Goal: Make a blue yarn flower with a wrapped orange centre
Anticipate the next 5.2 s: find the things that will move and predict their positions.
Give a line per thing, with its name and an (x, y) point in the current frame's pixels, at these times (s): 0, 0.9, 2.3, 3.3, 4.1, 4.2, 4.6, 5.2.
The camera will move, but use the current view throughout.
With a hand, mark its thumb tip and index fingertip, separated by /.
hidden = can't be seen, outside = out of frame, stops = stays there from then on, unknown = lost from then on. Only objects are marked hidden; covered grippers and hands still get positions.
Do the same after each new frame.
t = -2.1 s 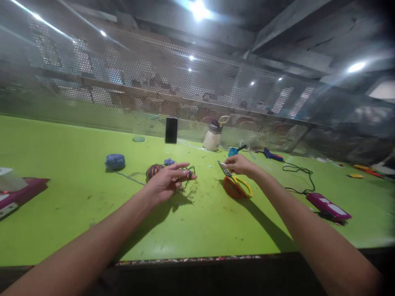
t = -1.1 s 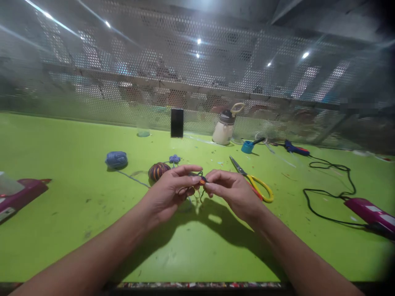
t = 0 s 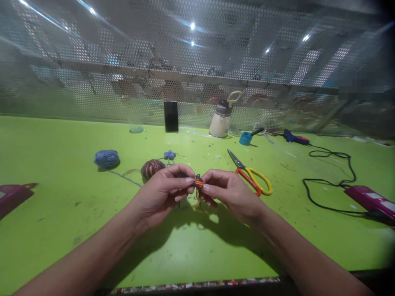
small orange and dark wrapped yarn bundle: (199, 183) (193, 186) (198, 174) (206, 174) (220, 159) (221, 156) (217, 159) (205, 177)
left hand: (197, 182)/(194, 178) (194, 183)/(191, 176) (189, 171)/(191, 168) (207, 174)/(206, 185) (177, 154)/(176, 147) (178, 156)/(175, 151) (198, 169)/(203, 171) (205, 175)/(202, 181)
right hand: (198, 188)/(202, 191) (200, 192)/(205, 196) (203, 181)/(205, 187) (209, 178)/(205, 175) (223, 165)/(216, 162) (223, 163)/(218, 161) (217, 166)/(214, 164) (207, 181)/(203, 175)

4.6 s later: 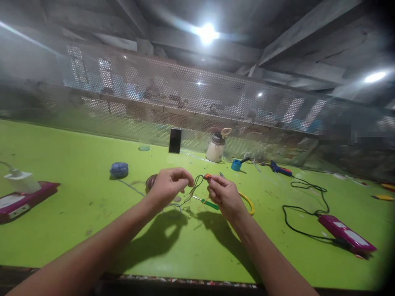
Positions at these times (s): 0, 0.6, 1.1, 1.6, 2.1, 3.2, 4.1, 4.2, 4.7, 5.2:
small orange and dark wrapped yarn bundle: (207, 176) (198, 188) (193, 198) (193, 203) (194, 199) (191, 199) (192, 199) (191, 199) (191, 202) (193, 193)
left hand: (193, 181)/(196, 183) (198, 186)/(195, 190) (195, 192)/(192, 198) (193, 195)/(191, 202) (195, 198)/(194, 203) (192, 200)/(189, 206) (191, 200)/(190, 205) (190, 198)/(188, 203) (191, 203)/(192, 207) (183, 191)/(187, 195)
right hand: (207, 181)/(205, 180) (199, 192)/(196, 186) (199, 202)/(201, 201) (196, 199)/(197, 204) (195, 195)/(197, 201) (192, 194)/(195, 201) (195, 196)/(195, 202) (194, 194)/(195, 200) (192, 197)/(194, 204) (196, 187)/(199, 195)

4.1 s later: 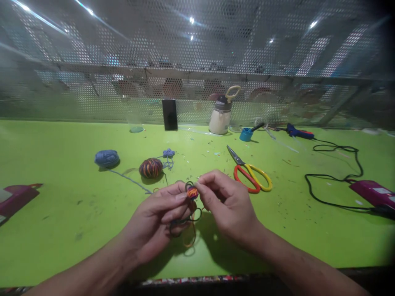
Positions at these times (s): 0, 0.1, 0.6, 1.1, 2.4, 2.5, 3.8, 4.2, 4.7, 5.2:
small orange and dark wrapped yarn bundle: (193, 192) (192, 192) (192, 198) (195, 181) (198, 175) (200, 177) (207, 177) (216, 172) (223, 163) (220, 169)
left hand: (192, 193)/(190, 200) (190, 191)/(188, 198) (192, 199)/(194, 204) (181, 179)/(188, 182) (188, 183)/(199, 169) (194, 184)/(203, 178) (189, 177)/(196, 169) (199, 190)/(200, 164) (187, 181)/(188, 182) (186, 170)/(191, 163)
right hand: (197, 187)/(198, 194) (196, 185)/(198, 193) (192, 191)/(197, 199) (198, 175)/(203, 182) (200, 172)/(203, 176) (203, 171)/(207, 176) (207, 168)/(211, 174) (216, 167)/(220, 170) (221, 161)/(226, 163) (219, 163)/(223, 168)

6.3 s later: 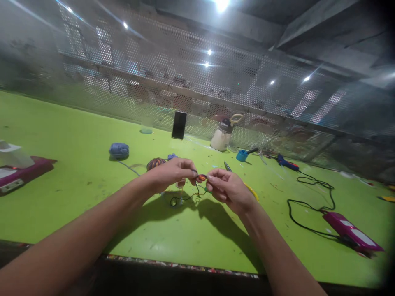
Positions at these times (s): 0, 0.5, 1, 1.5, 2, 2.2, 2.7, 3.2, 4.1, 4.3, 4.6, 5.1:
scissors with red and yellow handles: (251, 191) (251, 191) (251, 191) (251, 191) (251, 191) (251, 191) (236, 183) (238, 183) (225, 203) (226, 206) (228, 207) (229, 204)
small orange and dark wrapped yarn bundle: (201, 178) (196, 161) (194, 158) (182, 143) (178, 140) (179, 143) (182, 150) (185, 144) (191, 148) (194, 150) (196, 152) (197, 154)
left hand: (199, 177)/(197, 177) (192, 163)/(191, 163) (190, 164)/(193, 157) (178, 152)/(179, 145) (174, 147)/(175, 139) (178, 151)/(178, 145) (182, 155)/(180, 151) (174, 145)/(182, 144) (175, 140)/(191, 148) (178, 139)/(194, 150) (178, 138)/(195, 153) (178, 140)/(195, 155)
right hand: (207, 177)/(209, 180) (211, 173)/(212, 168) (196, 179)/(196, 186) (196, 204)/(201, 210) (203, 210)/(200, 213) (210, 176)/(210, 182) (234, 179)/(234, 185) (236, 186)/(237, 183) (223, 231)/(215, 200) (221, 226)/(216, 202) (227, 218)/(222, 198) (238, 217)/(225, 194)

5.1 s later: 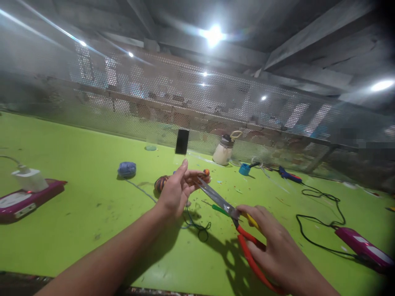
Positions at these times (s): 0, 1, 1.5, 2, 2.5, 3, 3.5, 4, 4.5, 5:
scissors with red and yellow handles: (239, 222) (241, 232) (238, 239) (241, 247) (245, 204) (273, 213) stops
small orange and dark wrapped yarn bundle: (206, 173) (213, 176) (208, 179) (204, 179) (206, 180) (212, 192) (217, 193) (220, 188) (226, 184) (226, 184)
multicoloured yarn offcut: hidden hidden hidden hidden (203, 229) (206, 228) (206, 225) (207, 226) (209, 223) (210, 225)
left hand: (188, 159)/(204, 173) (200, 169)/(210, 178) (210, 187)/(208, 180) (207, 187)/(205, 181) (201, 181)/(205, 181) (214, 194)/(214, 195) (211, 194)/(216, 199) (206, 186)/(216, 199) (207, 189)/(217, 201) (217, 201)/(221, 210)
right hand: (250, 237)/(235, 212) (258, 252)/(238, 224) (255, 258)/(233, 232) (251, 253)/(230, 234) (249, 208)/(248, 201) (215, 199)/(206, 182) (219, 193)/(216, 193) (221, 188)/(220, 189) (226, 185)/(225, 185) (227, 185)/(225, 185)

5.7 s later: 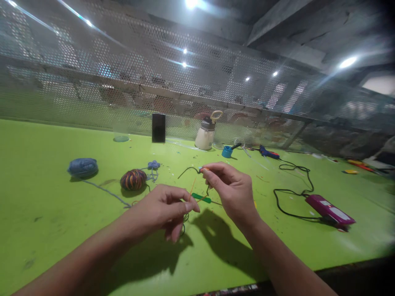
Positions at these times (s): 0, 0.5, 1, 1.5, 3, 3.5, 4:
small orange and dark wrapped yarn bundle: (202, 169) (202, 169) (204, 168) (197, 179) (192, 183) (192, 189) (191, 192)
multicoloured yarn offcut: (186, 216) (182, 222) (177, 224) stops
left hand: (199, 206)/(199, 215) (177, 207)/(175, 214) (187, 194)/(188, 198) (182, 168)/(189, 184) (159, 159)/(161, 155) (191, 196)/(190, 193) (192, 189)/(187, 194)
right hand: (203, 172)/(202, 172) (204, 174)/(202, 172) (205, 172)/(204, 169) (197, 184)/(194, 179) (194, 188)/(191, 184) (194, 193)/(187, 187) (191, 196)/(187, 188)

